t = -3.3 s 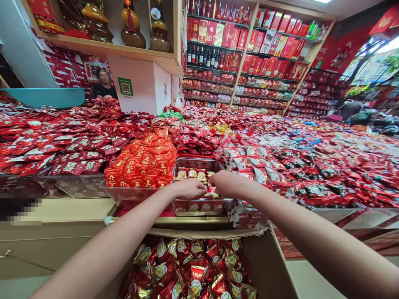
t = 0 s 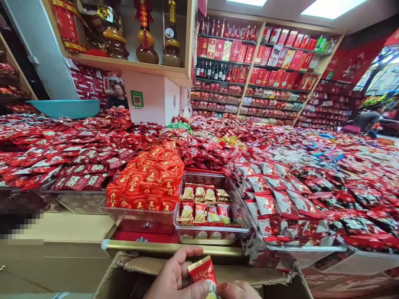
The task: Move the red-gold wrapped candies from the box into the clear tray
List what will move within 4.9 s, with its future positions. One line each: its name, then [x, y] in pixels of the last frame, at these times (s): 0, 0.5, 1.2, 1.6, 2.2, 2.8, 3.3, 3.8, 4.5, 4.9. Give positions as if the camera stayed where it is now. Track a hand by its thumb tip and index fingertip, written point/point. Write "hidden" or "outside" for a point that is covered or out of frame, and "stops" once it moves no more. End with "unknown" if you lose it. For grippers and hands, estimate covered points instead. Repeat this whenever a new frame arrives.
red-gold wrapped candy: [204, 277] hidden hidden [223, 212] [223, 212] [223, 212] [223, 212] [223, 212] hidden hidden
red-gold wrapped candy: hidden hidden hidden hidden hidden [216, 289] outside [195, 250] hidden hidden
left hand: [210, 282]/[205, 254] [204, 276]/[208, 273] outside outside outside outside [186, 255]/[213, 284] [196, 263]/[202, 266] [194, 263]/[200, 291] [198, 267]/[202, 294]

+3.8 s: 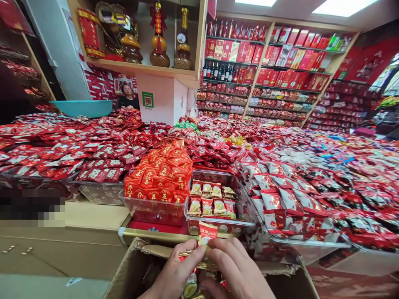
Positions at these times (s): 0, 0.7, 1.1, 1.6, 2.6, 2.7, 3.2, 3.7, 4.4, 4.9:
red-gold wrapped candy: [207, 235] hidden hidden hidden hidden hidden [232, 206] [232, 206] hidden hidden
red-gold wrapped candy: [190, 284] [193, 282] [193, 285] [194, 287] [182, 241] [181, 236] [208, 234] [202, 239] [208, 217] [211, 208]
left hand: [208, 246]/[212, 250] [205, 248]/[210, 272] [208, 251]/[212, 274] [211, 254]/[215, 278] unknown
right hand: [209, 274]/[205, 255] [236, 199]/[233, 202] [233, 205]/[232, 210] [231, 207]/[231, 210] [211, 205]/[207, 208] [202, 218]/[197, 215] [210, 249]/[207, 225] [212, 252]/[205, 246] [212, 202]/[213, 206] [214, 213]/[214, 209]

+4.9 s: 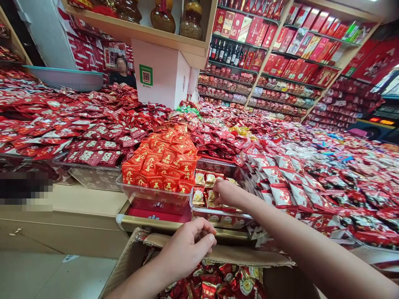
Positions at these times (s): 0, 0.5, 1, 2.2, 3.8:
red-gold wrapped candy: hidden hidden hidden [197, 237] [203, 252]
left hand: [213, 237]/[215, 238] [206, 213]/[215, 221] [210, 220]/[210, 226] [203, 212]/[199, 215] [214, 223]/[211, 229]
right hand: [217, 204]/[217, 200] [218, 201]/[219, 205] [216, 200]/[210, 202] [214, 202]/[209, 196] [213, 196]/[208, 188]

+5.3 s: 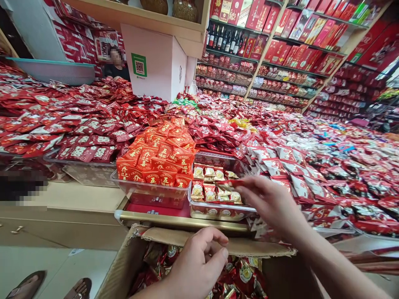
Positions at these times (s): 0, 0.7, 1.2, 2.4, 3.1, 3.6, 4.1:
red-gold wrapped candy: [229, 184] [200, 191] [198, 190] [198, 189] [198, 189] [198, 192] [198, 192]
left hand: [226, 250]/[227, 244] [225, 255]/[230, 256] [225, 258]/[231, 259] [222, 262]/[230, 263] [222, 262]/[230, 264] [209, 296]/[215, 292] outside/[208, 281]
right hand: [235, 191]/[233, 189] [203, 189]/[201, 191] [205, 195]/[201, 193] [204, 199]/[201, 193] [211, 191]/[197, 186] outside unknown

